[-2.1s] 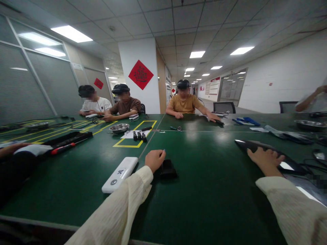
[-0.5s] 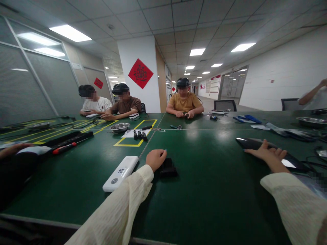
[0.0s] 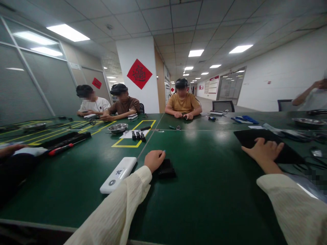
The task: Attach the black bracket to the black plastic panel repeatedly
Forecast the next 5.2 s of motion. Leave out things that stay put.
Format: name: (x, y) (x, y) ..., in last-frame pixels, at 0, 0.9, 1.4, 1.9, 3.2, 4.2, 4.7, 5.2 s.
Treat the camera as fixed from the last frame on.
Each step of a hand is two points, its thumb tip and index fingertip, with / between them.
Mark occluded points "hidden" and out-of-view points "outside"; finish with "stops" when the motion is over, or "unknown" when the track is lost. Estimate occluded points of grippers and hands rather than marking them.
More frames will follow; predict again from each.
glossy black plastic panel: (266, 144) (192, 159) (188, 165) stops
black bracket: (166, 169) (166, 169) (166, 169) (166, 169) (166, 169) (161, 172) (183, 154) (198, 150)
left hand: (165, 152)/(162, 161) (165, 151)/(161, 160) (163, 149)/(160, 159) (163, 151)/(161, 160) (162, 148)/(160, 158) (152, 144)/(153, 150) (154, 144)/(155, 151) (155, 144)/(155, 151)
right hand: (243, 146)/(258, 142) (192, 152)/(193, 142) (199, 151)/(205, 157) (250, 145)/(254, 141) (208, 151)/(203, 149) (158, 190)/(150, 178) (193, 142)/(191, 130) (202, 141)/(196, 136)

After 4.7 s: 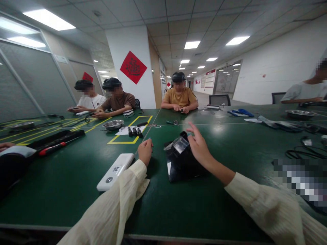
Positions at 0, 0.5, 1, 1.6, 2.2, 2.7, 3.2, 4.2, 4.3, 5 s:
black bracket: (180, 148) (194, 144) (179, 150) (172, 156) (174, 150) (191, 140) (189, 141) (190, 144) (188, 144) (187, 144)
left hand: (150, 140)/(151, 147) (151, 140)/(152, 147) (153, 140)/(153, 148) (162, 143)/(161, 151) (165, 143)/(164, 152) (164, 143)/(163, 152) (164, 144)/(163, 153) stops
right hand: (190, 136)/(188, 124) (200, 135)/(193, 131) (189, 141)/(188, 134) (173, 168)/(171, 149) (179, 154)/(175, 138) (191, 142)/(188, 131) (191, 146)/(186, 133) (190, 149)/(184, 137) (188, 149)/(182, 138) (202, 146)/(198, 147)

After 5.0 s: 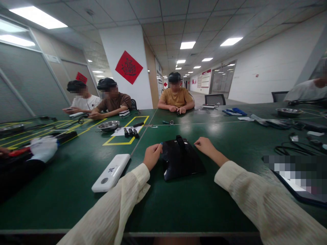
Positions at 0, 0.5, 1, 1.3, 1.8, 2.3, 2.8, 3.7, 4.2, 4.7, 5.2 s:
glossy black plastic panel: (182, 159) (182, 159) (182, 159) (182, 159) (182, 159) (182, 159) (182, 159) (182, 159) (182, 159) (182, 151) (178, 150)
black bracket: (181, 144) (181, 144) (181, 144) (181, 144) (181, 144) (181, 144) (181, 144) (181, 144) (180, 143) (187, 140) (185, 144)
left hand: (162, 145)/(160, 154) (164, 146)/(162, 155) (170, 150)/(169, 162) (168, 150)/(169, 160) (167, 146)/(168, 153) (167, 145)/(166, 153) (167, 146)/(165, 155) (166, 144)/(168, 157) (163, 148)/(161, 155) (157, 145)/(157, 153) (165, 147)/(164, 156)
right hand: (197, 145)/(193, 146) (197, 142)/(192, 141) (171, 154)/(166, 154) (171, 152)/(168, 150) (174, 154)/(165, 145) (173, 157)/(164, 148) (174, 156)/(165, 145) (172, 157)/(166, 143) (177, 144)/(177, 136) (189, 135)/(186, 130) unknown

